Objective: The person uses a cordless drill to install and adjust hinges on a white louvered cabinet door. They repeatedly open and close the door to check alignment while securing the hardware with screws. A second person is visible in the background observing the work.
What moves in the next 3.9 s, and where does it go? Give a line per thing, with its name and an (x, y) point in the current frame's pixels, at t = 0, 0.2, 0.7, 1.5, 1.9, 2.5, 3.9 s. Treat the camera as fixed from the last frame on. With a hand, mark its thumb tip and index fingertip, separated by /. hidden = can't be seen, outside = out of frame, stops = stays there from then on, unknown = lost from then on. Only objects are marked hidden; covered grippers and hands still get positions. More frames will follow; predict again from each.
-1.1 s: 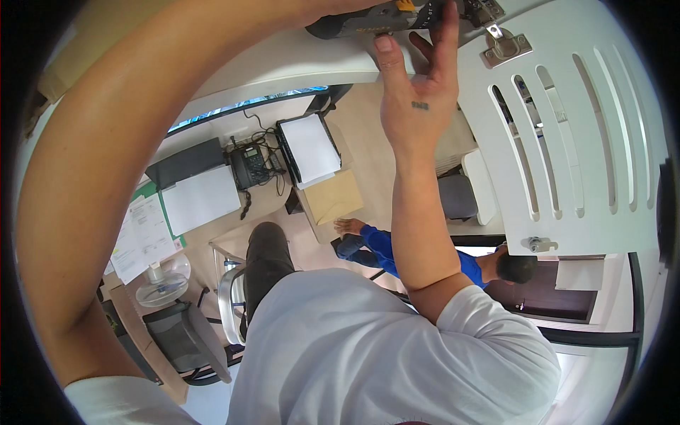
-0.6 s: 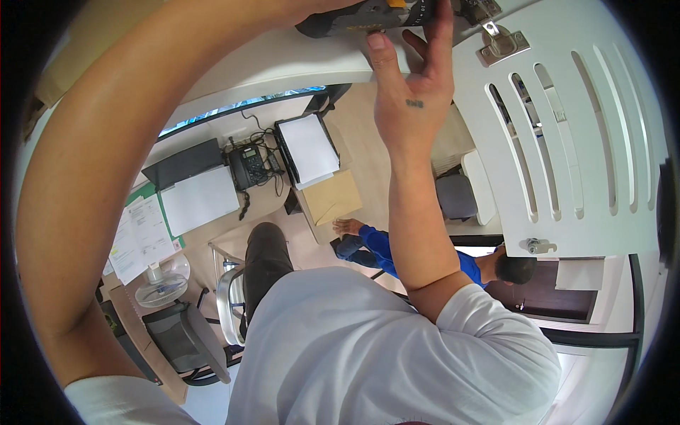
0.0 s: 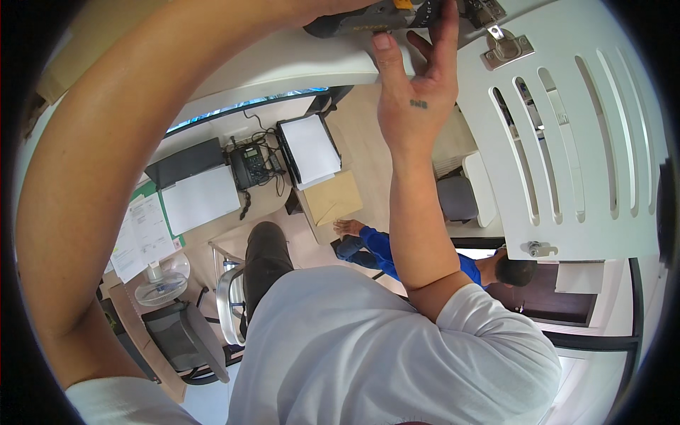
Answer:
gray and yellow cordless drill: (377, 17) (376, 17) (381, 19) outside outside outside (482, 6)
left hand: outside outside outside outside (471, 2)/outside (468, 10)/outside (452, 33)/outside
right hand: (378, 34)/(447, 7) (379, 35)/(449, 7) (378, 38)/(446, 5) (370, 34)/(434, 3) (381, 36)/(418, 7) (377, 37)/(413, 10) (378, 55)/(425, 21)

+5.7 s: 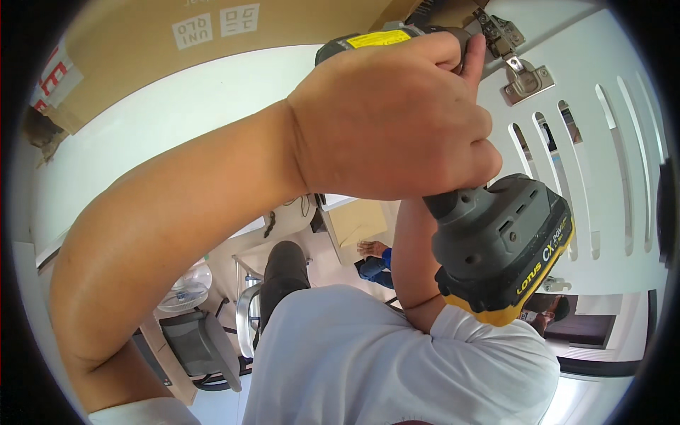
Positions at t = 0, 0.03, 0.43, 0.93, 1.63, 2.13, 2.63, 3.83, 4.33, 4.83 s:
gray and yellow cordless drill: (462, 197) (462, 198) (453, 198) (435, 200) (437, 187) (452, 185) (524, 140) (404, 73) (420, 70) (448, 37)
left hand: (448, 157)/(447, 158) (447, 156)/(446, 157) (439, 149)/(439, 152) (416, 151)/(416, 158) (416, 152)/(413, 152) (419, 140)/(415, 147) (450, 118)/(483, 94) (486, 21)/(456, 19) (476, 33)/outside (446, 44)/(425, 1)
right hand: (481, 160)/(475, 99) (483, 164)/(474, 101) (508, 204)/(471, 128) (511, 269)/(489, 178) (488, 256)/(486, 178) (535, 251)/(502, 164) (598, 253)/(592, 173) (379, 98)/(470, 61) (378, 94)/(468, 61) (374, 85)/(466, 58)

